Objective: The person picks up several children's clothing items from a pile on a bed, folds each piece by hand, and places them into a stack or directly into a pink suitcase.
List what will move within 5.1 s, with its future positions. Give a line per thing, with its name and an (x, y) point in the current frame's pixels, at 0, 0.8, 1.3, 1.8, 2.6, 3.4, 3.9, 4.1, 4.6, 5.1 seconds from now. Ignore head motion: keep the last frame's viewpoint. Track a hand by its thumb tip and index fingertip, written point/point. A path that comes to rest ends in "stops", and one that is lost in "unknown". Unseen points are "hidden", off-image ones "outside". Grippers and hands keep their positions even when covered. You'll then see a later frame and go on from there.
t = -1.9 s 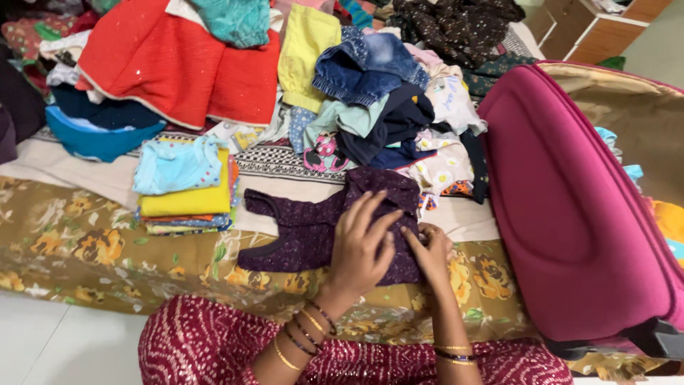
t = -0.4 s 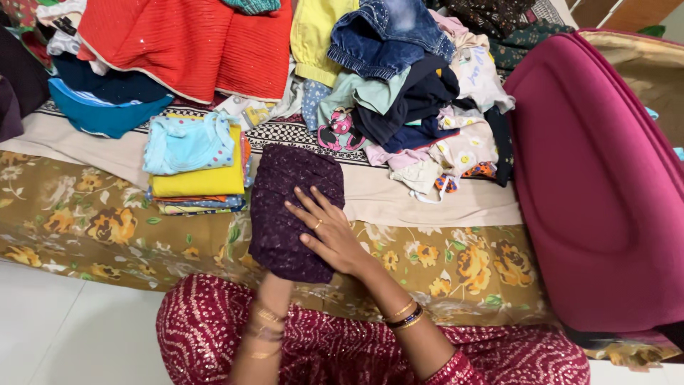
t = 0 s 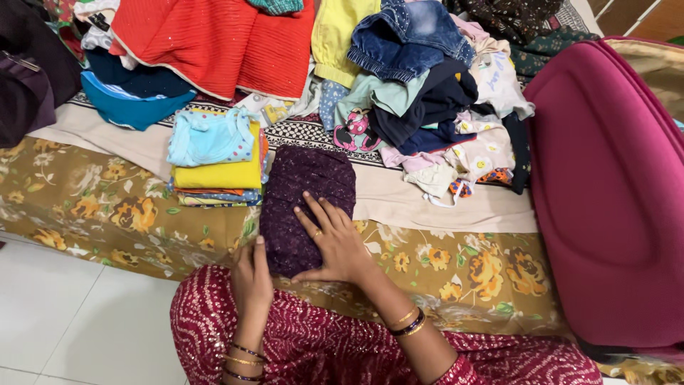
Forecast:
dark purple speckled dress: (306, 209) (338, 209) (218, 215) (297, 233) (567, 255) outside outside outside stops
left hand: (259, 239)/(258, 239) (320, 245)/(318, 224) (172, 243)/(180, 225) (273, 235)/(251, 209) (402, 224)/(413, 220) (352, 235)/(345, 227) (364, 241)/(356, 234) (366, 240)/(359, 229) (403, 230)/(402, 221) (279, 154)/(276, 143)
right hand: (292, 279)/(296, 209) (371, 217)/(362, 211) (392, 259)/(373, 248) (424, 251)/(393, 212) (572, 291)/(589, 238) outside outside outside (575, 282)/(585, 236) (424, 239)/(434, 210)

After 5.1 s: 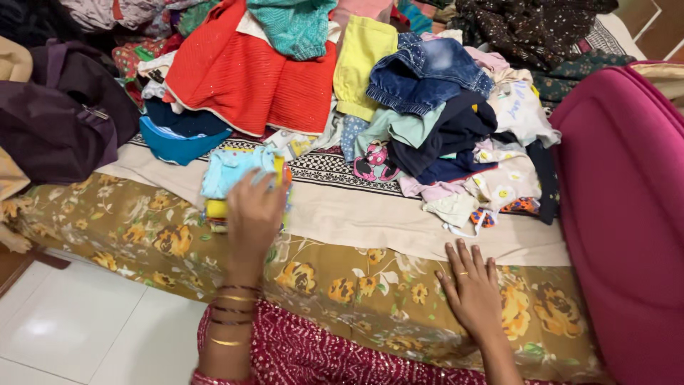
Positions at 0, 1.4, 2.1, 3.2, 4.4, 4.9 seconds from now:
light blue polka-dot top: (233, 171) outside outside hidden hidden hidden
folded bright yellow garment: (217, 209) (217, 209) (217, 209) (217, 209) (436, 242) outside
left hand: (286, 195)/(283, 185) (432, 286)/(433, 256) (424, 284)/(425, 257) (397, 274)/(397, 263) (435, 279)/(424, 260) (436, 289)/(444, 275)
right hand: (439, 275)/(448, 244) outside outside (464, 268)/(471, 244) (447, 313)/(438, 259) outside

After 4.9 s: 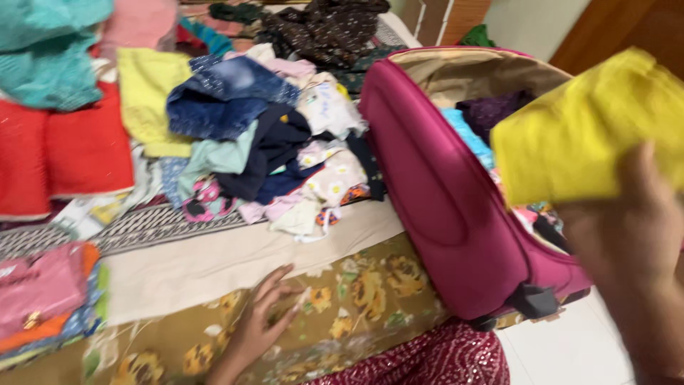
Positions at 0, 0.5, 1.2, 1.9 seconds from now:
folded bright yellow garment: (588, 128) (531, 13) hidden hidden
left hand: (297, 309)/(301, 291) (286, 285)/(283, 271) (293, 291)/(292, 277) (270, 305)/(245, 279)
right hand: (637, 151)/(595, 118) (494, 46)/(499, 35) (412, 157)/(402, 156) (390, 295)/(378, 273)

